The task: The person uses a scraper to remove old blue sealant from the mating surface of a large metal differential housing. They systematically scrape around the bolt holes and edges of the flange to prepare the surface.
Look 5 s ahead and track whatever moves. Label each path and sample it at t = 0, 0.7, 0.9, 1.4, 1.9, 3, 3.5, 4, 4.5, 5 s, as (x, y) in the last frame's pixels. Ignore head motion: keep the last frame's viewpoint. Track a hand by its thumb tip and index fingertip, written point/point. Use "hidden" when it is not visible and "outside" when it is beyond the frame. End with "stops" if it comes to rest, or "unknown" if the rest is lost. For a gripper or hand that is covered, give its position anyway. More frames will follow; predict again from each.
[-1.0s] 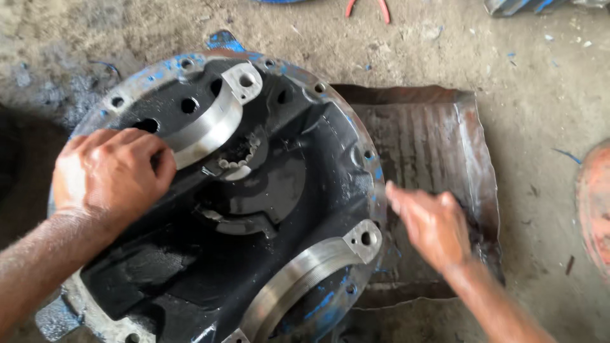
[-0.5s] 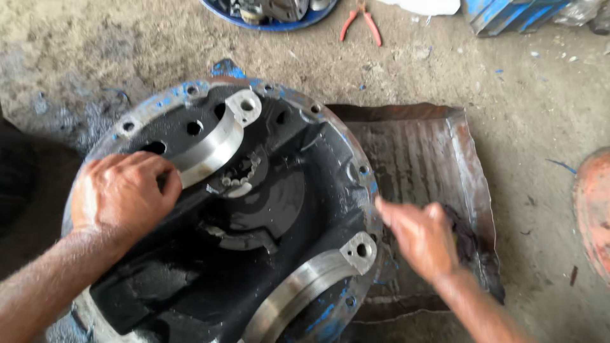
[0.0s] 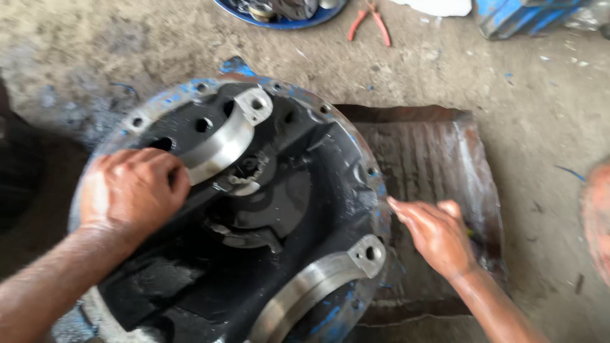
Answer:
metal scraper with yellow and black handle: (440, 225) (437, 198) (425, 196) (430, 190) (424, 197) (421, 213) (417, 214) (440, 230) (447, 230) (450, 223)
left hand: (178, 164)/(168, 168) (198, 173)/(191, 158) (318, 191)/(310, 165) (377, 172)/(355, 180) (381, 182)/(360, 187) (380, 180)/(361, 187) (383, 179)/(364, 187) (374, 161)/(354, 174) (316, 76)/(302, 62) (280, 63)/(268, 70)
right hand: (405, 202)/(392, 188) (420, 199)/(414, 187) (411, 198)/(411, 182) (425, 190)/(420, 181) (412, 186)/(411, 183) (413, 209)/(414, 205) (409, 211)/(413, 206) (435, 240)/(421, 214) (441, 237)/(421, 208) (454, 236)/(424, 209)

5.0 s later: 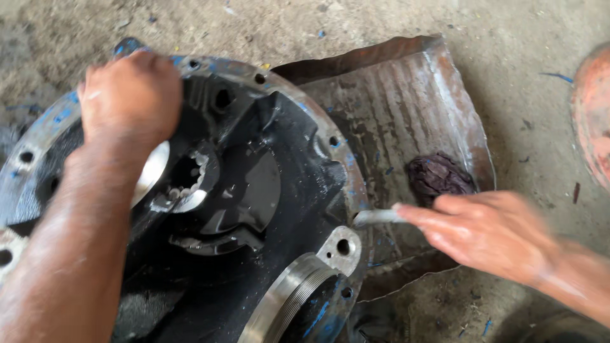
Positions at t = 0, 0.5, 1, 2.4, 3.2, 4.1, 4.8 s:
metal scraper with yellow and black handle: (429, 217) (415, 212) (412, 224) (435, 176) (438, 241) (389, 221) (431, 179)
left hand: (165, 58)/(161, 67) (190, 68)/(181, 73) (190, 70)/(178, 74) (176, 74)/(177, 73) (180, 67)/(164, 83) (168, 80)/(163, 82) (167, 76)/(160, 77)
right hand: (435, 231)/(396, 203) (408, 234)/(397, 210) (375, 223)/(400, 231) (386, 222)/(356, 206) (382, 215)/(384, 220) (352, 224)/(356, 222) (397, 171)/(401, 166)

